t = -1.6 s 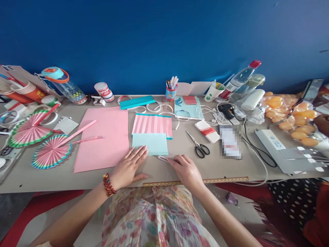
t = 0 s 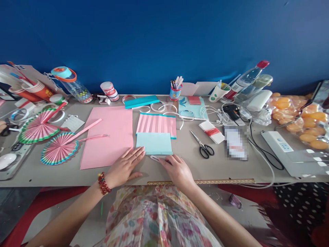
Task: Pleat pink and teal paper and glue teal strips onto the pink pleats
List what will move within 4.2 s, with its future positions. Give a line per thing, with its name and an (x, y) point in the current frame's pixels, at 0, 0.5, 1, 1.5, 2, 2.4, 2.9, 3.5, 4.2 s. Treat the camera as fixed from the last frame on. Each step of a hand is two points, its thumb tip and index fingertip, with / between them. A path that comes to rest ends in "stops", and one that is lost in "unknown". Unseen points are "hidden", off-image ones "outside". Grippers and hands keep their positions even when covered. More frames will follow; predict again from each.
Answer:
light blue paper sheet: (154, 143) (154, 144) (153, 142) (160, 141) stops
slim utility knife: (159, 160) (159, 161) (157, 159) (164, 157) (166, 156) (164, 156) (163, 159) (163, 160) (160, 160)
left hand: (143, 174)/(147, 153) (139, 167)/(141, 149) (137, 172)/(141, 153) (148, 174)/(150, 153) (141, 165)/(144, 149) (142, 168)/(146, 151) (141, 154)/(150, 152) (144, 152)/(150, 155) (144, 151)/(150, 155)

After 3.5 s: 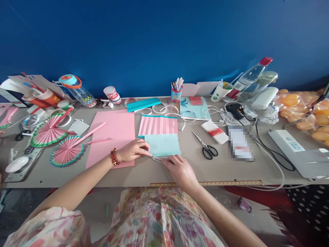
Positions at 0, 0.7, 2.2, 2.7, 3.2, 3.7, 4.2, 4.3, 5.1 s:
light blue paper sheet: (162, 145) (162, 145) (163, 148) (163, 149) (165, 148) (163, 149) (155, 105) (148, 100) (148, 104)
slim utility knife: (161, 161) (159, 161) (200, 151) (199, 149) stops
light blue paper strip: hidden hidden hidden (161, 160) (160, 157) (154, 147) (134, 152) (141, 155) (163, 165)
left hand: (146, 153)/(152, 157) (146, 153)/(152, 157) (153, 157)/(150, 155) (153, 158)/(150, 156) (152, 153)/(151, 153) (140, 143)/(141, 142) (118, 140)/(118, 138) (126, 143)/(126, 140) (158, 149)/(159, 128)
right hand: (169, 164)/(162, 160) (168, 165)/(161, 161) (200, 155)/(198, 148) (180, 158)/(177, 155) (172, 161)/(169, 161) (172, 161)/(170, 161) (171, 110)/(168, 111) (161, 101)/(159, 103) (157, 142)/(157, 139)

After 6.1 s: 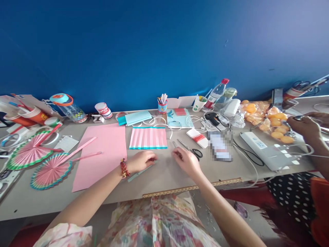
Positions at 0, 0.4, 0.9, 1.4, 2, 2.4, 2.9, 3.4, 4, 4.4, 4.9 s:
slim utility knife: (176, 148) (184, 156) (179, 159) (179, 157) (178, 159) (177, 158) (176, 158) (176, 159) (175, 160) stops
light blue paper strip: (141, 172) (157, 163) (146, 163) stops
left hand: (155, 162)/(157, 161) (157, 162)/(160, 161) (159, 178)/(160, 164) (162, 179)/(161, 162) (163, 179)/(161, 162) (165, 178)/(164, 161) (165, 179)/(163, 161) (163, 179)/(162, 161) (163, 180)/(161, 161) stops
right hand: (174, 154)/(174, 156) (185, 157)/(186, 158) (184, 164)/(181, 163) (185, 163)/(179, 159) (184, 164)/(178, 162) (183, 164)/(177, 162) (183, 164)/(176, 162) (183, 164)/(176, 163) (181, 166)/(176, 164) (179, 166)/(174, 164) (178, 166)/(172, 165)

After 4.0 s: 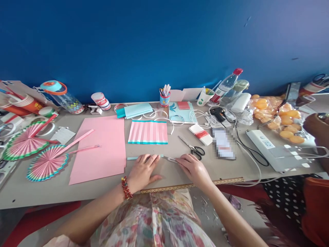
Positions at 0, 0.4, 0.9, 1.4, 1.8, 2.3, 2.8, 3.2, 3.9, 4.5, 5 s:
slim utility knife: (176, 161) (175, 162) (174, 162) (175, 161) (173, 162) (171, 162) (171, 159) (169, 159) (168, 160) stops
left hand: (162, 177)/(161, 157) (163, 177)/(161, 157) (161, 178)/(159, 158) (159, 179)/(159, 158) (159, 181)/(159, 158) (159, 182)/(159, 159) (159, 177)/(157, 153) (158, 178)/(156, 152) (158, 178)/(156, 152) (153, 175)/(152, 151) (153, 176)/(152, 152)
right hand: (182, 163)/(176, 161) (179, 163)/(174, 161) (178, 164)/(172, 161) (179, 163)/(174, 161) (178, 165)/(172, 162) (176, 165)/(170, 162) (175, 160)/(170, 158) (174, 161)/(168, 158) (172, 162)/(167, 159) (170, 161)/(166, 159) (169, 161)/(164, 159)

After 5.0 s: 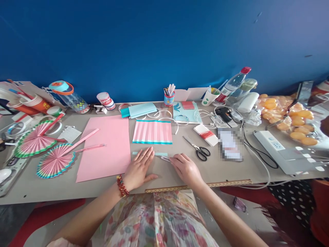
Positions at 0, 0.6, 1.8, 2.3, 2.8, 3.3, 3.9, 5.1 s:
light blue paper strip: (151, 154) (155, 152) (157, 154) (157, 153) (155, 154) (160, 152) stops
left hand: (158, 176)/(156, 152) (164, 175)/(160, 150) (160, 176)/(157, 151) (159, 175)/(157, 150) (158, 176)/(154, 152) (164, 174)/(158, 149) (158, 176)/(157, 153) (151, 165)/(152, 147)

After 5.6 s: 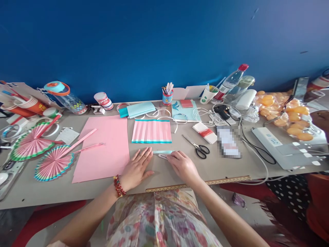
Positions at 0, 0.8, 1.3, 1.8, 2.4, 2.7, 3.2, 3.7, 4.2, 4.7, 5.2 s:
slim utility knife: (167, 158) (166, 159) (167, 159) (166, 160) (165, 163) (184, 154) (179, 150) (185, 140) (194, 148) stops
light blue paper strip: (157, 152) (157, 154) (161, 152) (161, 153) (161, 153) (160, 152) (160, 150) (157, 150) (151, 154) (151, 150) (150, 165)
pink striped paper with teal edges: (152, 131) (152, 131) (152, 131) (152, 131) (152, 131) (152, 131) (152, 131) (152, 131) (152, 131) (152, 131) (157, 145)
left hand: (154, 172)/(155, 153) (145, 157)/(153, 145) (150, 153)/(160, 152) (150, 153)/(160, 150) (150, 153)/(160, 147) (149, 152)/(157, 147) (152, 152)/(151, 152) (149, 151)/(152, 153) (136, 129)/(138, 130) (137, 114)/(140, 114) (150, 156)/(156, 151)
right hand: (172, 159)/(166, 158) (171, 158)/(166, 157) (172, 160)/(167, 157) (171, 160)/(166, 158) (170, 163)/(165, 161) (186, 158)/(181, 153) (175, 154)/(173, 150) (187, 144)/(181, 142) (165, 149)/(162, 148) (166, 149)/(163, 150) (172, 154)/(169, 155)

